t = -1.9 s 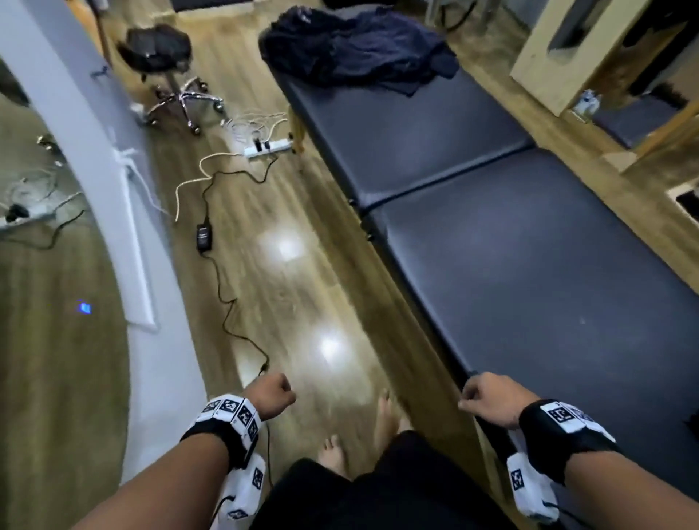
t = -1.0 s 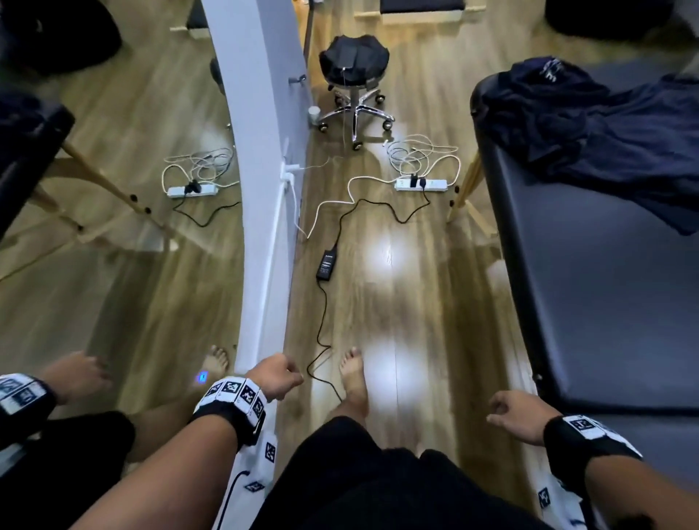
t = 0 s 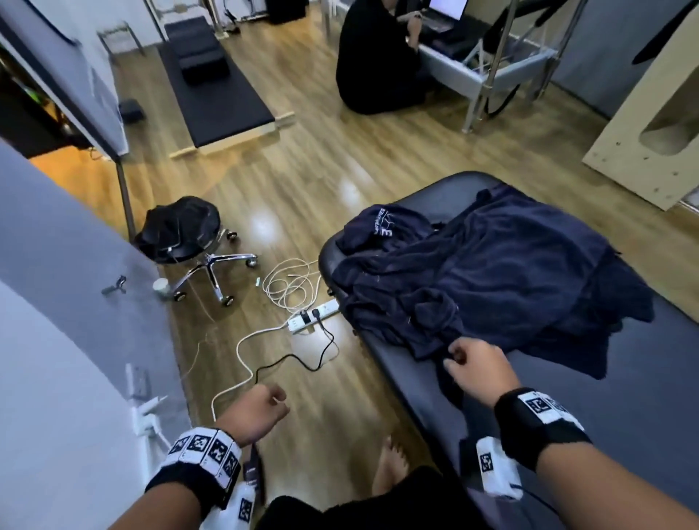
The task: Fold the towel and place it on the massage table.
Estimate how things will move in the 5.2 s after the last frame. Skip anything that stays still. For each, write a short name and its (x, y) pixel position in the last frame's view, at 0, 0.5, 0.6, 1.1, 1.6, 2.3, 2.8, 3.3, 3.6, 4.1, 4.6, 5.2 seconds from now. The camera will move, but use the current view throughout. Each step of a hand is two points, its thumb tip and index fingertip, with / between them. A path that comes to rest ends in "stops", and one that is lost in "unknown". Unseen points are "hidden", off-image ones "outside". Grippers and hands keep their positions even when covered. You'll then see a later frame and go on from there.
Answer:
dark navy towel with logo: (437, 306) (425, 290) (443, 289) (539, 348) (684, 443) outside outside outside outside outside outside hidden
left hand: (284, 417)/(283, 414) (398, 293)/(402, 279) (418, 294)/(425, 270) (495, 291)/(499, 284) (592, 342)/(598, 350) outside outside outside outside outside outside unknown
right hand: (444, 369)/(448, 362) (456, 301)/(446, 295) (466, 293)/(457, 286) (651, 419)/(627, 389) outside outside outside unknown

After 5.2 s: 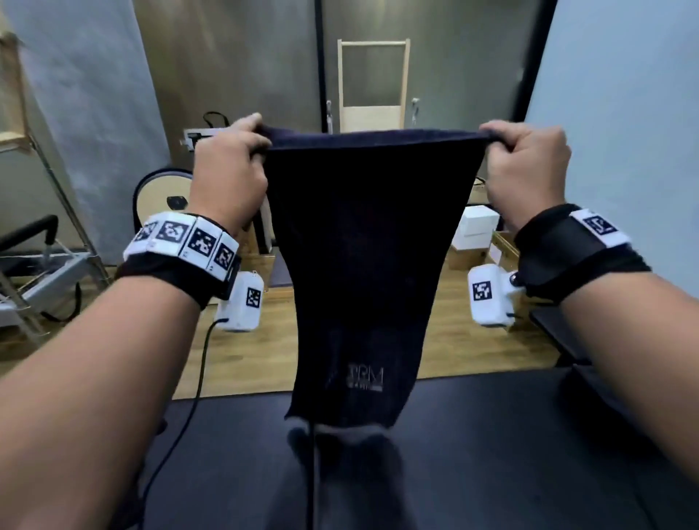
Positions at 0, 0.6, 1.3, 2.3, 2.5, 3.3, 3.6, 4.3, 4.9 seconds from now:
dark navy towel with logo: (366, 273) (461, 446) outside (422, 482) (419, 484) (425, 325) (442, 438) (464, 522) (443, 524)
left hand: (259, 165)/(272, 156) (340, 499)/(347, 494) outside (352, 406)/(347, 403) (350, 411)/(348, 399) (352, 346)/(355, 342) (370, 497)/(372, 493) (374, 483)/(374, 475) (377, 523)/(363, 511)
right hand: (492, 155)/(472, 142) (585, 474)/(558, 459) outside (465, 400)/(462, 399) (464, 408)/(458, 398) (523, 342)/(517, 337) (556, 489)/(549, 485) (528, 461)/(524, 457) outside/(496, 509)

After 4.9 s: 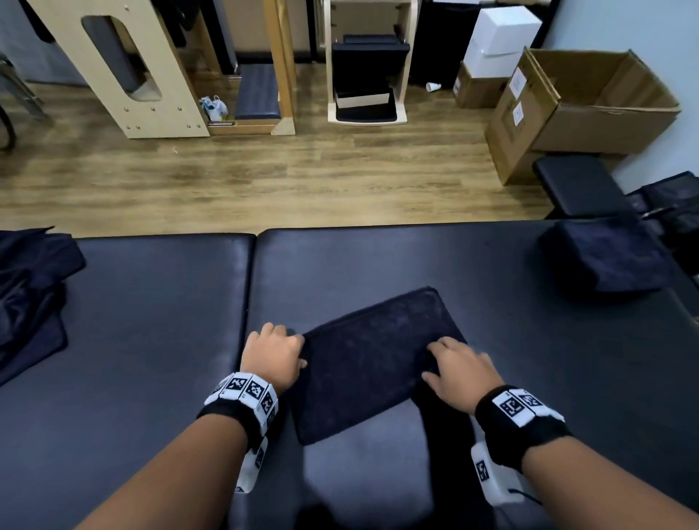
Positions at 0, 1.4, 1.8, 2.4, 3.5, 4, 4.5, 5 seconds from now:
dark navy towel with logo: (371, 363) (412, 334) (412, 327) (484, 344) (600, 251) stops
left hand: (305, 360)/(293, 349) (383, 321)/(380, 320) (392, 337)/(371, 322) (471, 344)/(457, 345) (599, 327)/(583, 325) outside outside outside
right hand: (424, 375)/(428, 353) (467, 325)/(465, 310) (446, 345)/(461, 343) (534, 345)/(538, 342) (672, 305)/(661, 287) (585, 484)/(559, 464) outside outside

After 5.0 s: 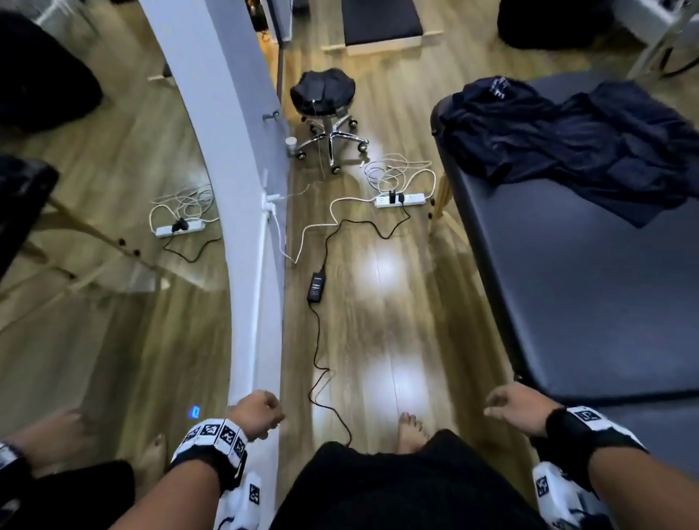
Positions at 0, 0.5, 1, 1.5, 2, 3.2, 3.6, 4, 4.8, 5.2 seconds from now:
dark navy towel with logo: hidden hidden hidden (521, 120) (528, 112) (601, 139) (616, 209) outside outside outside
left hand: (281, 416)/(278, 422) (291, 288)/(287, 295) (337, 200)/(335, 200) (414, 131)/(413, 130) (488, 111)/(501, 97) (615, 90)/(616, 89) outside outside outside outside
right hand: (486, 415)/(489, 406) (455, 313)/(460, 314) (460, 218)/(463, 221) (529, 128)/(539, 125) (538, 134)/(545, 136) (637, 207)/(640, 204) (684, 226)/outside outside unknown

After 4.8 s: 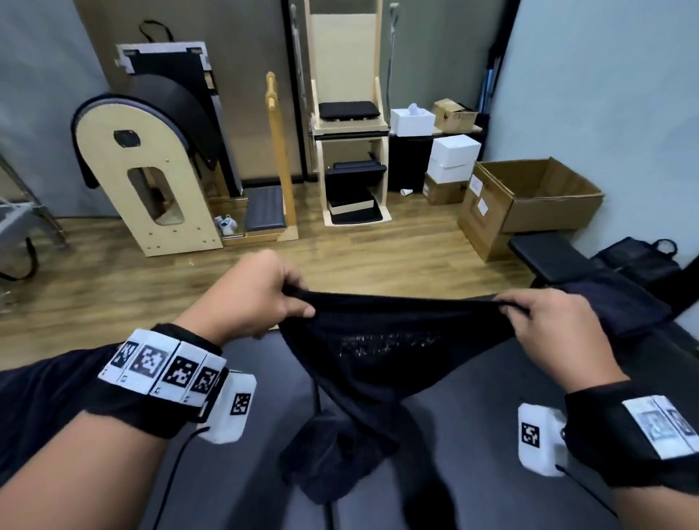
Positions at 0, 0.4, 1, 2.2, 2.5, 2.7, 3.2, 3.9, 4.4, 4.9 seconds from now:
dark navy towel with logo: (371, 377) (386, 329) (438, 210) (443, 473) (417, 416) (409, 409) (388, 409) (393, 409) (389, 300) (391, 371)
left hand: (310, 310)/(302, 310) (303, 233)/(311, 230) (298, 208)/(302, 188) (351, 446)/(350, 460) (329, 368)/(329, 377) (321, 342)/(321, 346) (319, 350)/(316, 343) (317, 356)/(315, 349) (301, 279)/(307, 272) (322, 446)/(334, 440)
right hand: (507, 310)/(494, 306) (466, 240)/(457, 247) (586, 187)/(574, 167) (526, 421)/(529, 434) (475, 345)/(465, 350) (447, 322)/(443, 325) (416, 333)/(413, 329) (433, 341)/(425, 338) (459, 248)/(453, 247) (482, 394)/(469, 391)

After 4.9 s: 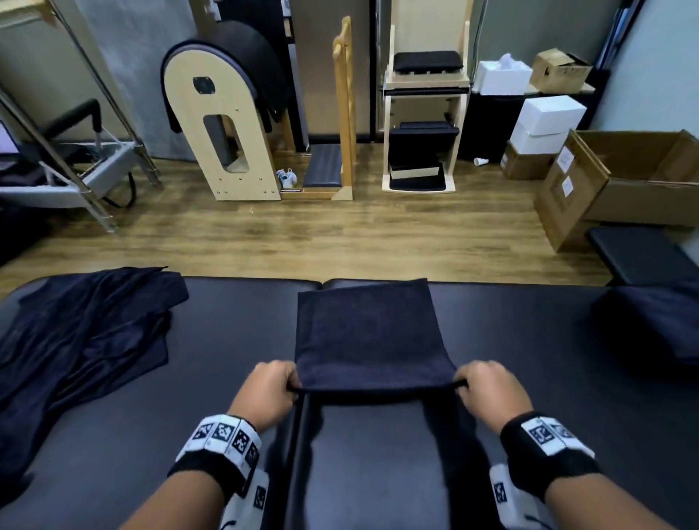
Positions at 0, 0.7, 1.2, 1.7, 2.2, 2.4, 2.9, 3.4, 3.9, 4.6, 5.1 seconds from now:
dark navy towel with logo: (371, 339) (365, 423) (366, 388) (368, 411) (368, 446) (367, 448) (378, 421) (385, 383) (390, 396) (488, 479) (680, 381)
left hand: (283, 391)/(295, 389) (282, 437)/(282, 438) (293, 358)/(296, 347) (306, 420)/(296, 409) (311, 527)/(302, 503) outside/(317, 501) (322, 487)/(326, 469) (363, 352)/(358, 326) (378, 408)/(355, 395) (461, 470)/(438, 469) (639, 368)/(627, 372)
right hand: (469, 386)/(457, 380) (476, 448)/(473, 450) (431, 347)/(433, 341) (397, 408)/(398, 402) (406, 478)/(403, 472) outside/(386, 511) (392, 500)/(395, 479) (420, 357)/(428, 358) (413, 401)/(433, 405) (533, 497)/(537, 494) outside

